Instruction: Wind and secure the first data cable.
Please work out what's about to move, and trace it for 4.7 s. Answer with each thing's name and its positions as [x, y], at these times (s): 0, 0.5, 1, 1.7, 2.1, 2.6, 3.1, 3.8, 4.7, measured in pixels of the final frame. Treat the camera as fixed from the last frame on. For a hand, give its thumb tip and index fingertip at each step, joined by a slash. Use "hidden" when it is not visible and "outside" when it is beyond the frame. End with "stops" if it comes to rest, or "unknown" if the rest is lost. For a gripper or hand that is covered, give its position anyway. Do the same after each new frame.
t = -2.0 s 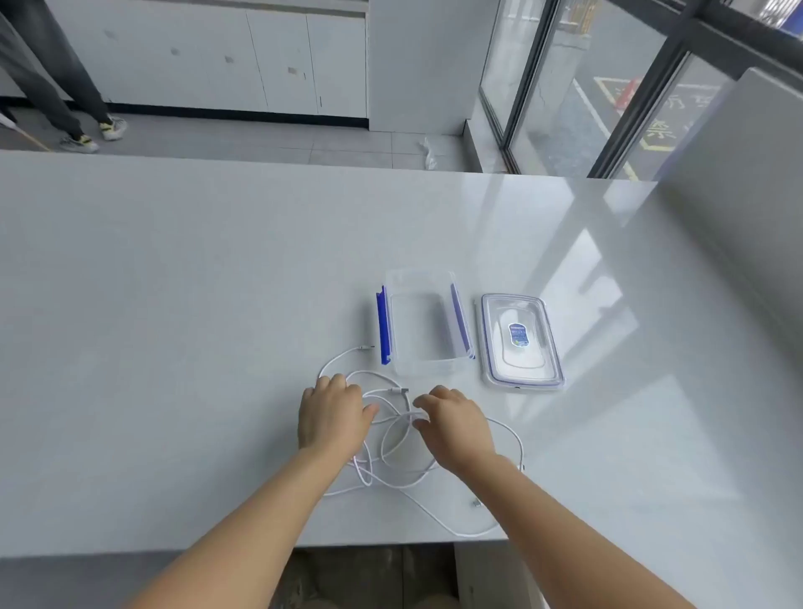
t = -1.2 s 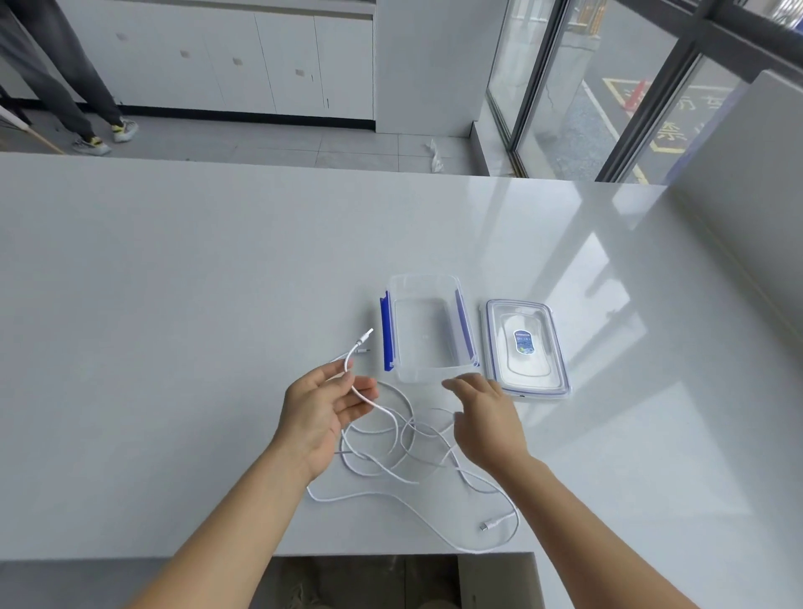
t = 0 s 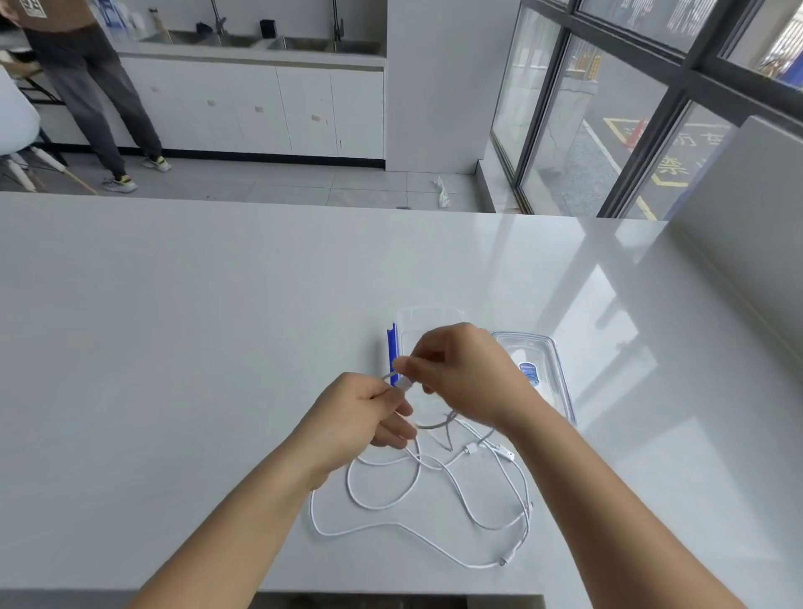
white USB data cable: [429, 424] [388, 392] [309, 344] [370, 371] [386, 401] [398, 398] [389, 357] [404, 403] [377, 367]
left hand: [396, 385]/[405, 416] [363, 338]/[390, 338] [217, 276]/[232, 264] [336, 314]/[362, 315] [349, 315]/[420, 379] [373, 335]/[434, 382] [310, 302]/[402, 316] [327, 312]/[448, 366] [292, 291]/[405, 315]
right hand: [400, 360]/[416, 382] [401, 421]/[413, 422] [431, 444]/[421, 433] [383, 400]/[370, 414] [407, 387]/[431, 407] [429, 350]/[417, 340] [414, 431]/[413, 439] [436, 429]/[470, 445] [417, 446]/[426, 458]

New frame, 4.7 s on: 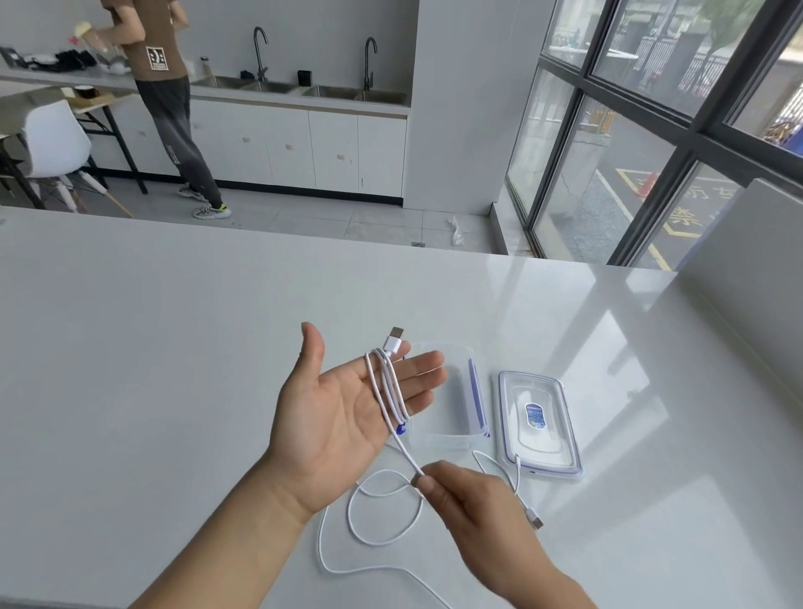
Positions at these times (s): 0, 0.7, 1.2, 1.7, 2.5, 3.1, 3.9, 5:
white USB data cable: [390, 396] [420, 423] [410, 388] [428, 407] [460, 398] [468, 407] [474, 411] [469, 415]
left hand: [319, 320]/[419, 348] [387, 354]/[464, 408] [396, 341]/[447, 349] [427, 363]/[467, 387] [490, 400]/[487, 398] [448, 395]/[456, 399] [459, 399]/[470, 401] [451, 406]/[461, 418]
right hand: [422, 476]/[430, 490] [431, 384]/[428, 382] [438, 466]/[435, 455] [460, 408]/[462, 396] [479, 398]/[480, 388] [509, 394]/[498, 399] [498, 408]/[482, 394] [531, 403]/[525, 398]

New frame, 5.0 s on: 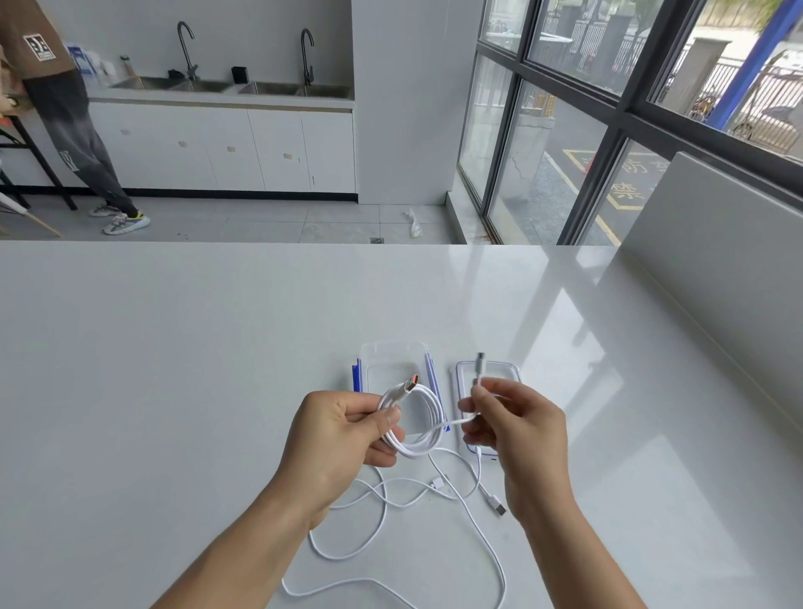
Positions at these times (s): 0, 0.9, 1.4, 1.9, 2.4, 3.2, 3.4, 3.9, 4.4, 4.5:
white USB data cable: [413, 418] [416, 437] [415, 437] [428, 448] [436, 451] [411, 451] [400, 448] [392, 454] [367, 456] [359, 454]
left hand: [393, 411]/[403, 423] [398, 424]/[407, 433] [398, 419]/[406, 431] [414, 429]/[411, 442] [424, 420]/[425, 415] [399, 426]/[403, 433] [393, 426]/[399, 427] [383, 438]/[399, 427] [341, 455]/[355, 432] [335, 456]/[350, 432]
right hand: [474, 397]/[468, 392] [419, 444]/[426, 421] [423, 411]/[426, 414] [452, 401]/[446, 404] [465, 431]/[437, 433] [435, 408]/[417, 416] [416, 429]/[412, 422] [408, 432]/[414, 423] [381, 440]/[382, 423] [373, 440]/[374, 424]

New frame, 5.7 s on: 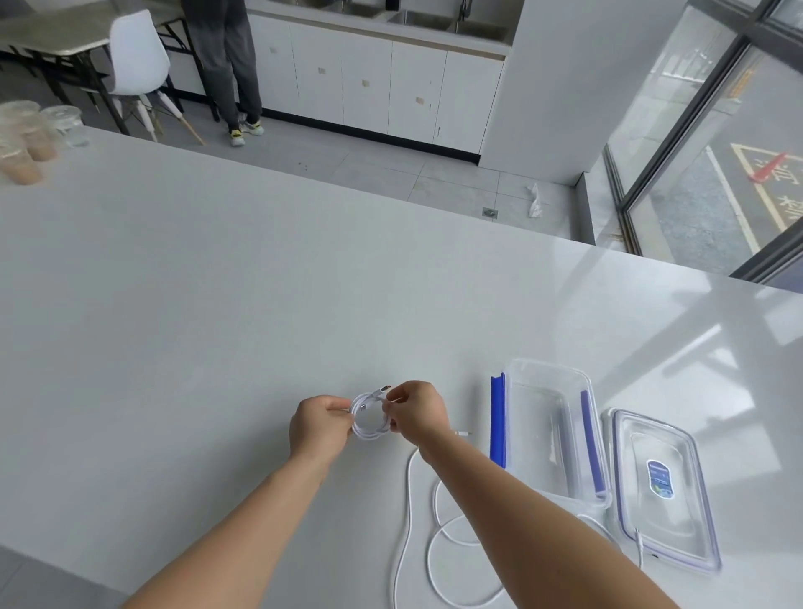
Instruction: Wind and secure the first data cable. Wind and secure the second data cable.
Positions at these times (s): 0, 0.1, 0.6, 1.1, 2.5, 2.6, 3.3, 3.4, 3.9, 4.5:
white USB data cable: [370, 414] [368, 412] [370, 416] [380, 428] stops
white USB data cable: [404, 540] [404, 540] [404, 540] [404, 540] [491, 519] [488, 516] [471, 518] [475, 489] [454, 457] [459, 439]
left hand: [348, 422]/[356, 408] [348, 417]/[356, 406] [341, 415]/[346, 403] [367, 459]/[375, 441] [534, 457]/[565, 474] [523, 445]/[556, 457] [605, 546]/[619, 567] [586, 509]/[606, 520] [624, 512]/[678, 556] [573, 524]/[614, 516]
right hand: [388, 407]/[385, 405] [387, 411]/[389, 416] [412, 402]/[397, 395] [465, 464]/[457, 455] outside outside [650, 513]/[660, 546] [647, 531]/[639, 557] [603, 591]/outside [644, 568]/[650, 591]

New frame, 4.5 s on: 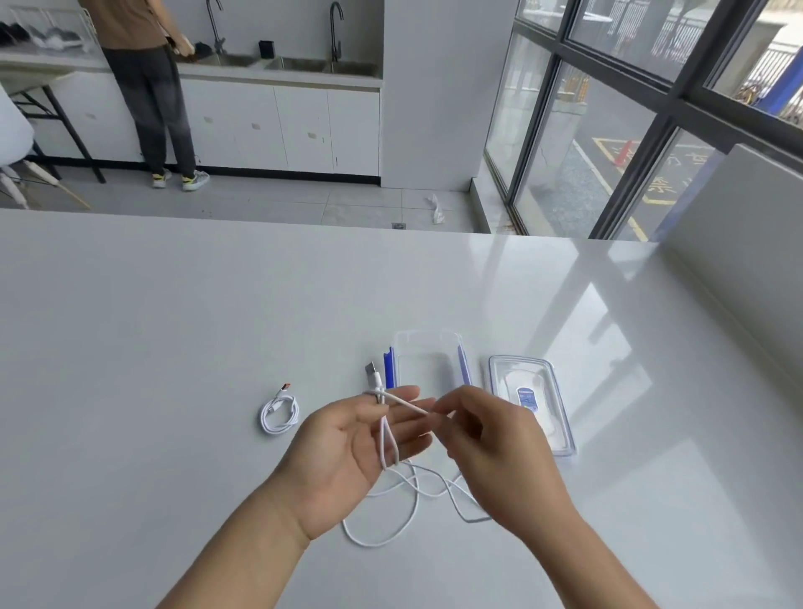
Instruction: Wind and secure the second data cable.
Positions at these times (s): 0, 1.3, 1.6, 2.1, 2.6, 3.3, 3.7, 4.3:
white USB data cable: [388, 427] [382, 403] [386, 413] [411, 472] [406, 408] [402, 408] [413, 434] [432, 434]
left hand: [385, 409]/[424, 401] [312, 330]/[408, 353] [320, 328]/[427, 364] [419, 386]/[458, 481] [360, 341]/[438, 378] [422, 394]/[428, 390] [431, 436]/[449, 445] [480, 432]/[479, 427]
right hand: [431, 422]/[431, 432] [416, 459]/[417, 456] [409, 478]/[419, 498] [422, 396]/[461, 391] [430, 421]/[423, 421] [440, 439]/[420, 424] [446, 401]/[431, 433] [461, 413]/[455, 405]

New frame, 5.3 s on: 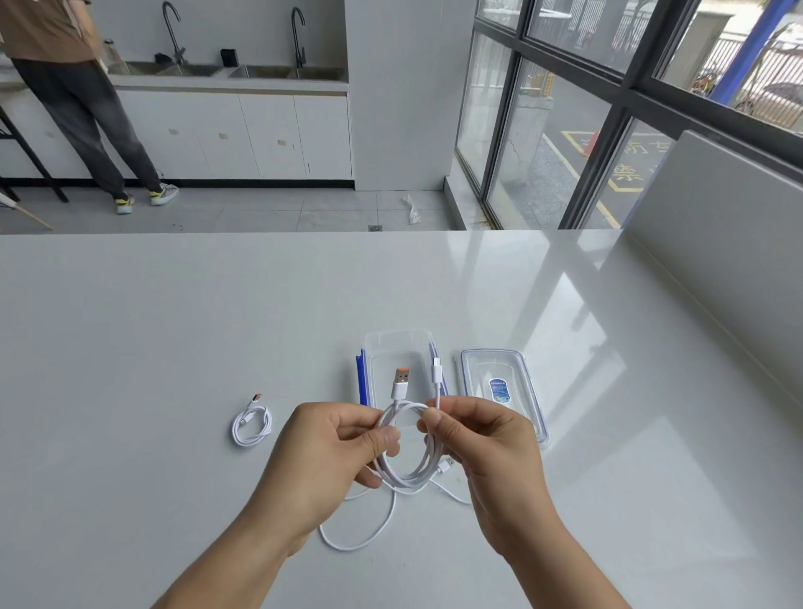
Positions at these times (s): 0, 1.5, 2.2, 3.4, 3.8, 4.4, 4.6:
white USB data cable: [406, 445] [404, 419] [404, 435] [426, 461] [418, 452] stops
left hand: [392, 432]/[398, 430] [378, 410]/[393, 416] [381, 417]/[393, 423] [411, 454]/[424, 452] [394, 447]/[405, 454] [389, 437]/[396, 442] [393, 433]/[401, 442]
right hand: [428, 418]/[425, 414] [457, 398]/[467, 391] [429, 439]/[418, 431] [430, 446]/[416, 439] [454, 418]/[472, 408] [443, 436]/[436, 432] [435, 434]/[440, 438]

